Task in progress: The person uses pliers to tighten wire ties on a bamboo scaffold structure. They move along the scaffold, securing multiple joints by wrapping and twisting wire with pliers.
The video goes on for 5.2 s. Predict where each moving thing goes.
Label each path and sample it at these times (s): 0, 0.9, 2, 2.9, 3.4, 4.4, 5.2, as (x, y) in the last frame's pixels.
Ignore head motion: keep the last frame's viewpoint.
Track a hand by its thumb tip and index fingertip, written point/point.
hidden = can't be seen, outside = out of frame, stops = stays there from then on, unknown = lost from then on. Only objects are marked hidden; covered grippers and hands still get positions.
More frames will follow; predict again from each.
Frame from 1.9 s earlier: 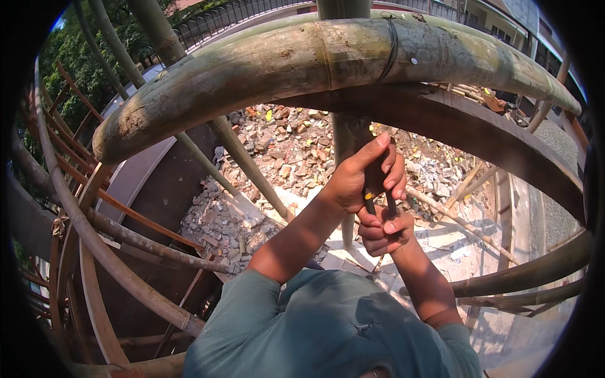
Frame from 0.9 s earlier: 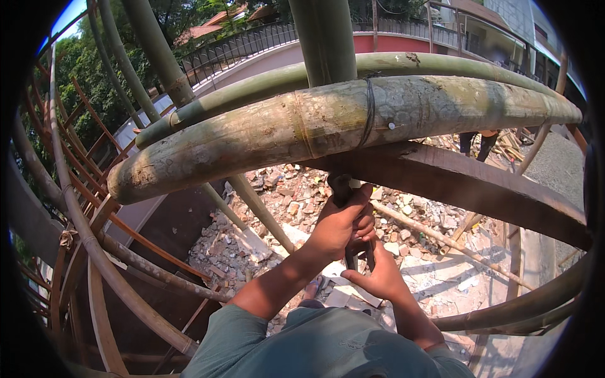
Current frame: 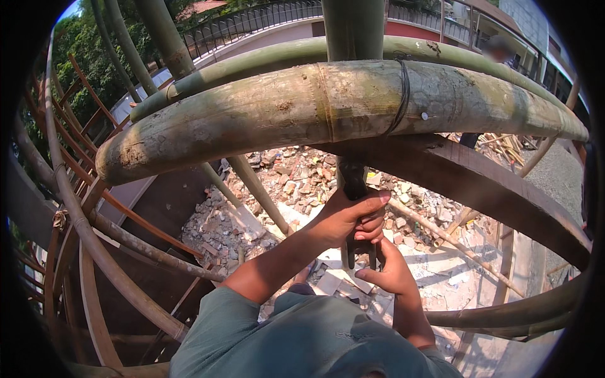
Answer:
metal pincer pliers: (356, 210) (364, 213) (373, 216) (368, 212) (365, 218) (339, 223) (341, 216)
left hand: (381, 198)/(368, 213) (374, 213)/(359, 234) (393, 223)/(387, 235) (392, 206)/(391, 205) (389, 212)/(382, 216) (357, 218)/(367, 227) (363, 210)/(356, 219)
right hand: (352, 273)/(353, 239) (349, 278)/(353, 265) (353, 269)/(366, 256) (350, 259)/(355, 248) (351, 278)/(362, 240) (352, 270)/(335, 288) (325, 267)/(341, 242)

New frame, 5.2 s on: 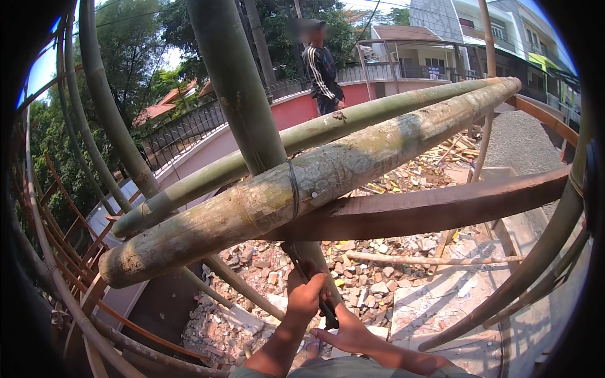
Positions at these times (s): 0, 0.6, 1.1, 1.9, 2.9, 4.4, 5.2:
metal pincer pliers: (309, 282) (315, 280) (323, 306) (352, 333) (319, 341) (449, 357) outside
left hand: (323, 270)/(320, 279) (327, 266)/(329, 268) (339, 300)/(345, 307) (358, 328)/(364, 323) (313, 336)/(316, 330) (416, 165)/(386, 138) (415, 187)/(415, 176)
right hand: (313, 327)/(321, 303) (320, 321)/(323, 296) (338, 329)/(336, 313) (376, 317)/(379, 320) (456, 192)/(451, 185) (443, 364)/(442, 362) outside

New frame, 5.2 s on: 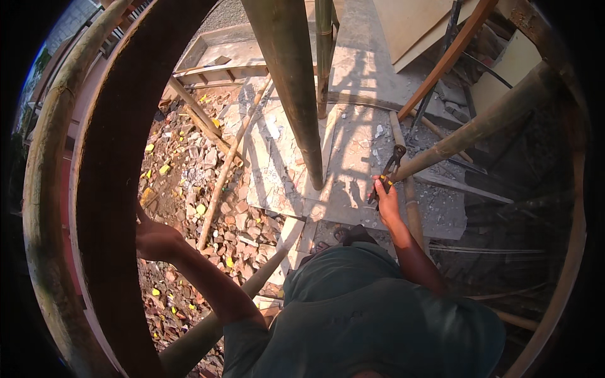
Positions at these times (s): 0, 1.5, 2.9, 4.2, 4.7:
metal pincer pliers: (389, 171) (394, 126) (401, 73) (402, 33) outside
left hand: (125, 217)/(117, 204) (320, 57)/(297, 54) (332, 94)/(330, 99) (350, 10)/(349, 15) (335, 15)/(334, 20)
right hand: (377, 182)/(375, 181) (390, 130)/(388, 130) (399, 72)/(398, 77) (402, 31)/(406, 35) outside

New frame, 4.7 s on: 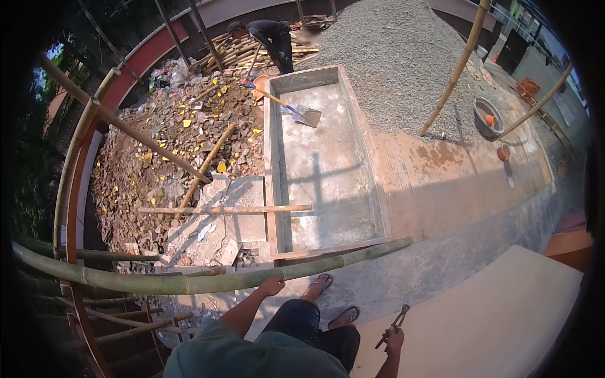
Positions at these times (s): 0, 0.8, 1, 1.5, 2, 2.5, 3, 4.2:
metal pincer pliers: (395, 324) (415, 287) (404, 283) (333, 284) (222, 269) (163, 304) (236, 332) (289, 273)
left hand: (284, 283)/(282, 282) (300, 339)/(296, 336) (296, 322)/(295, 318) outside outside (161, 372)/(175, 371) (166, 376)/(179, 373) (191, 353)/(188, 345)
right hand: (390, 327)/(389, 326) (413, 294)/(413, 296) (403, 291)/(404, 293) (334, 295)/(344, 292) (201, 285)/(192, 279) outside outside (219, 261)/(213, 250)

